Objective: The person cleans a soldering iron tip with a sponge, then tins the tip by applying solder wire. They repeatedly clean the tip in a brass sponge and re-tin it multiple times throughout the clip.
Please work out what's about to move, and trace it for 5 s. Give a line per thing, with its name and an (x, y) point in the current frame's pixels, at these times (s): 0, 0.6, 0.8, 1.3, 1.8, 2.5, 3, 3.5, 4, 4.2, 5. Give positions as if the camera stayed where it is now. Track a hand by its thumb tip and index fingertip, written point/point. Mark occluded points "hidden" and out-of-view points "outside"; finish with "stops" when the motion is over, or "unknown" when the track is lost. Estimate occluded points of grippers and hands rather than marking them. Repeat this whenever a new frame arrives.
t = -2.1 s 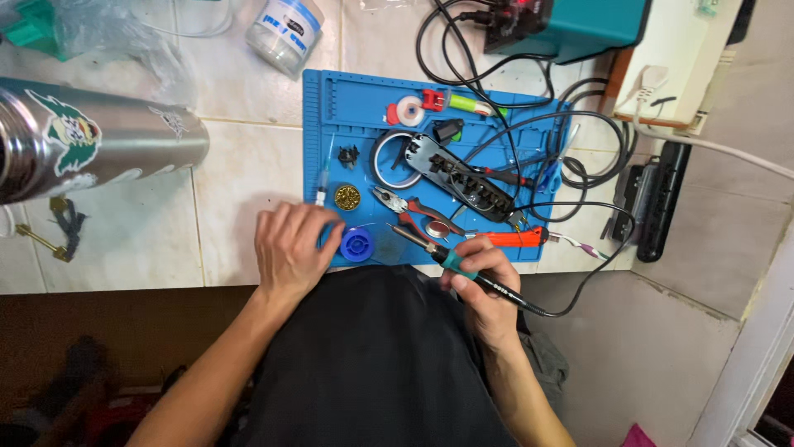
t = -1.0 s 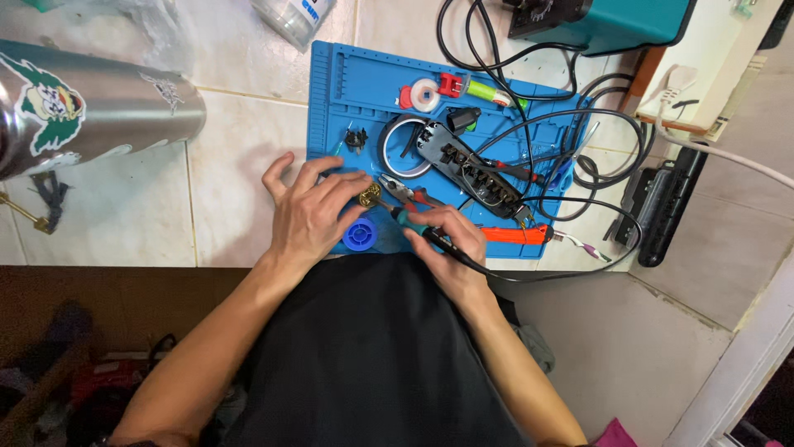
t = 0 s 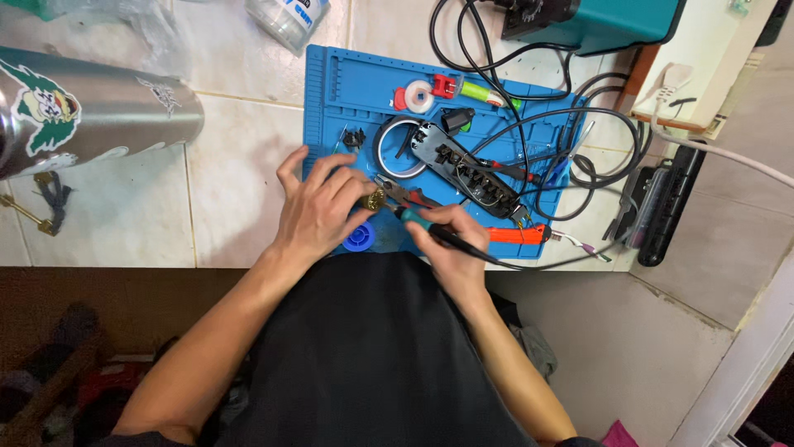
soldering iron with teal grip: (419, 220) (472, 267) (464, 271) (531, 289) (515, 290) (472, 290) (477, 268) (471, 277) (456, 276) (489, 260) (555, 309)
brass sponge in gold tin: (371, 199) (395, 234) (388, 230) (385, 251) (401, 265) (391, 252) (398, 238) (396, 230) (399, 226) (418, 223) (413, 286)
left hand: (371, 208)/(370, 190) (385, 234)/(402, 214) (370, 216)/(397, 208) (356, 220)/(403, 229) (381, 246)/(414, 236) (377, 224)/(408, 234) (380, 212)/(417, 220) (381, 199)/(419, 217) (382, 197)/(419, 212) (413, 232)/(417, 206) (382, 274)/(418, 248)
right hand: (408, 223)/(421, 213) (451, 273)/(478, 262) (445, 278)/(465, 269) (530, 306)/(556, 286) (508, 303)/(536, 286) (456, 300)/(467, 301) (464, 279)/(481, 266) (457, 281)/(469, 275) (443, 278)/(450, 275) (483, 262)/(501, 254) (560, 321)/(568, 295)

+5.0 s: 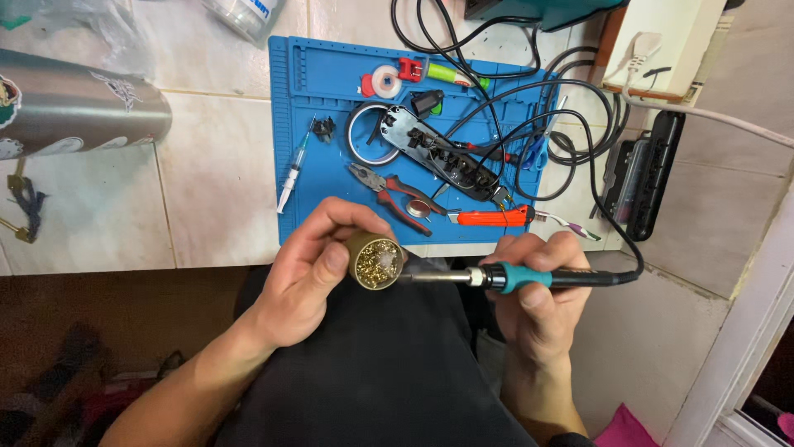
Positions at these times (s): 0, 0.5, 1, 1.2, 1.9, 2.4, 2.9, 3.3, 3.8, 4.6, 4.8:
soldering iron with teal grip: (524, 278) (528, 311) (533, 323) (515, 318) (482, 286) (481, 291) (485, 274) (516, 274) (533, 289) stops
brass sponge in gold tin: (373, 261) (370, 275) (370, 286) (375, 286) (381, 245) (373, 244) (377, 235) (368, 233) (380, 276) (383, 287) (374, 269)
left hand: (337, 247)/(380, 224) (329, 253)/(389, 248) (328, 257)/(394, 260) (334, 261)/(395, 260) (378, 255)/(386, 226) (356, 242)/(380, 220) (381, 261)/(373, 225) (371, 255)/(360, 211) (351, 289)/(371, 241) (354, 282)/(385, 260) (340, 256)/(380, 244)
right hand: (528, 289)/(537, 264) (518, 331)/(558, 326) (523, 342)/(562, 344) (505, 339)/(542, 336) (480, 310)/(501, 300) (474, 307)/(499, 298) (480, 282)/(499, 273) (521, 288)/(539, 272) (547, 298)/(552, 276) (570, 274)/(538, 276) (554, 299)/(543, 278)

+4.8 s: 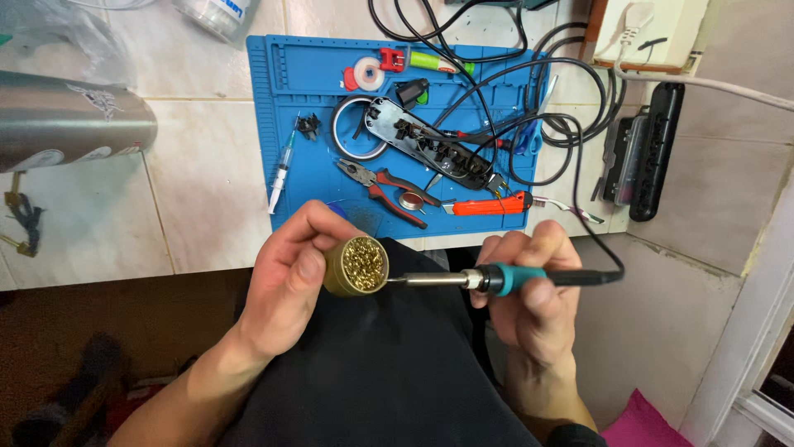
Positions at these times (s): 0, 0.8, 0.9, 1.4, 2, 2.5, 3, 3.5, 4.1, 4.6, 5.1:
soldering iron with teal grip: (519, 278) (504, 305) (504, 308) (441, 292) (450, 252) (498, 260) (502, 241) (493, 233) (508, 242) (554, 252) (549, 250)
brass sponge in gold tin: (357, 266) (351, 249) (349, 251) (356, 240) (353, 238) (339, 217) (349, 199) stops
blue solder wire spool: (336, 210) (336, 210) (336, 210) (336, 210) (336, 210) (336, 210) (336, 210) (325, 246) (363, 303) (421, 295) (456, 296)
syringe with green needle hub: (280, 179) (280, 179) (280, 179) (280, 179) (280, 179) (280, 179) (275, 159) (243, 170) stops
left hand: (313, 253)/(361, 240) (330, 207)/(371, 228) (329, 207)/(371, 231) (332, 218)/(367, 221) (336, 216)/(375, 219) (317, 208)/(350, 197) (312, 197)/(309, 191) (333, 243)/(317, 214) (368, 273)/(362, 253) (393, 278)/(385, 276) (411, 252)/(405, 247)
right hand: (539, 286)/(530, 265) (488, 320)/(531, 335) (490, 322)/(532, 344) (429, 305)/(439, 315) (436, 267)/(462, 256) (496, 273)/(523, 254) (506, 246)/(519, 230) (498, 233)/(506, 219) (513, 244)/(522, 231) (559, 258)/(570, 241) (541, 260)/(567, 248)

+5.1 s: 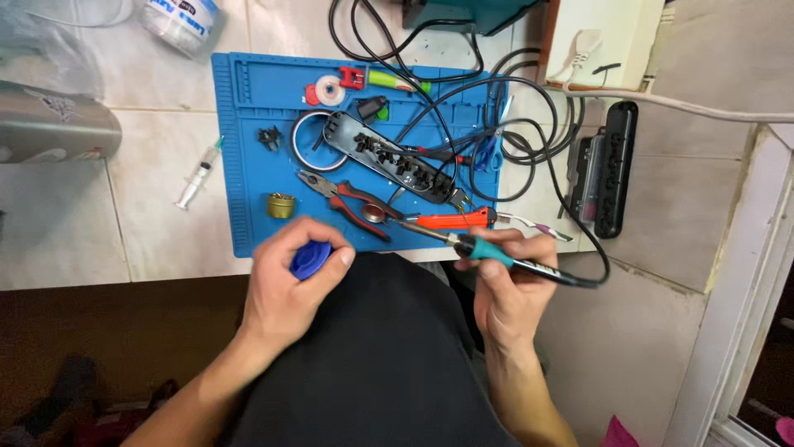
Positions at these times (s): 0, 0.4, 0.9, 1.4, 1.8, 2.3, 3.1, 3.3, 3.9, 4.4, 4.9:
soldering iron with teal grip: (490, 253) (504, 273) (499, 279) (500, 278) (499, 277) (497, 278) (496, 278) (497, 278) (495, 278) (518, 261) (522, 260)
blue solder wire spool: (310, 260) (317, 271) (328, 259) (328, 256) (328, 254) (331, 253) (336, 255) (337, 255) (339, 253) (314, 257) (302, 261)
left hand: (352, 254)/(347, 249) (362, 234)/(359, 234) (371, 222)/(362, 229) (368, 220)/(358, 227) (368, 218)/(359, 227) (373, 218)/(362, 230) (375, 219)/(366, 228) (379, 221)/(370, 228) (381, 218)/(370, 230) (348, 247)/(344, 247) (332, 259)/(338, 240)
right hand: (481, 263)/(508, 252) (496, 284)/(533, 276) (495, 293)/(529, 281) (499, 293)/(531, 283) (499, 293)/(531, 284) (496, 293)/(529, 284) (494, 291)/(528, 283) (496, 292)/(528, 283) (493, 292)/(525, 281) (534, 265)/(532, 255) (558, 261)/(529, 251)

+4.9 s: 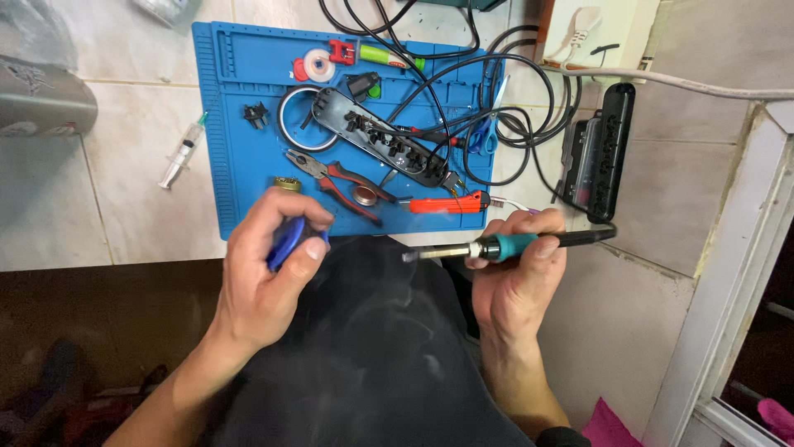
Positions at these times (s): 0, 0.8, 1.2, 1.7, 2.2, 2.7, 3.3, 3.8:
soldering iron with teal grip: (515, 245) (530, 280) (532, 273) (529, 269) (528, 270) (524, 270) (518, 272) (526, 255)
blue solder wire spool: (287, 243) (308, 310) (341, 295) (341, 283) (344, 280) (348, 278) (351, 279) (335, 284)
left hand: (319, 242)/(325, 223) (364, 274)/(349, 276) (388, 254)/(380, 265) (387, 245)/(379, 255) (389, 242)/(378, 252) (391, 238)/(383, 252) (394, 235)/(381, 249) (366, 295)/(334, 243)
right hand: (551, 245)/(521, 235) (536, 298)/(559, 274) (536, 289)/(562, 273) (534, 285)/(560, 270) (535, 287)/(558, 270) (530, 288)/(555, 270) (523, 286)/(551, 273) (558, 286)/(554, 272)

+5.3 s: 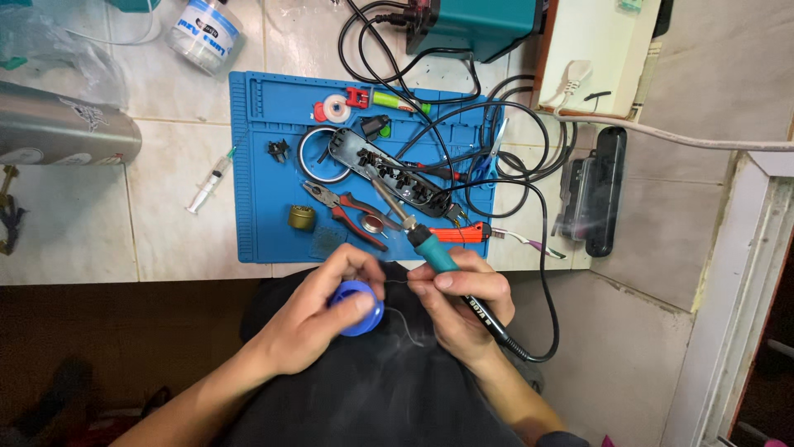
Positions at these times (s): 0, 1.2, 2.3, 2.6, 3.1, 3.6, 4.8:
soldering iron with teal grip: (435, 253) (472, 299) stops
blue solder wire spool: (356, 308) (312, 271) (315, 265) stops
left hand: (370, 297)/(380, 285) (349, 242)/(337, 249) (353, 238)/(341, 243) stops
right hand: (420, 285)/(447, 287) (492, 335)/(507, 316) stops

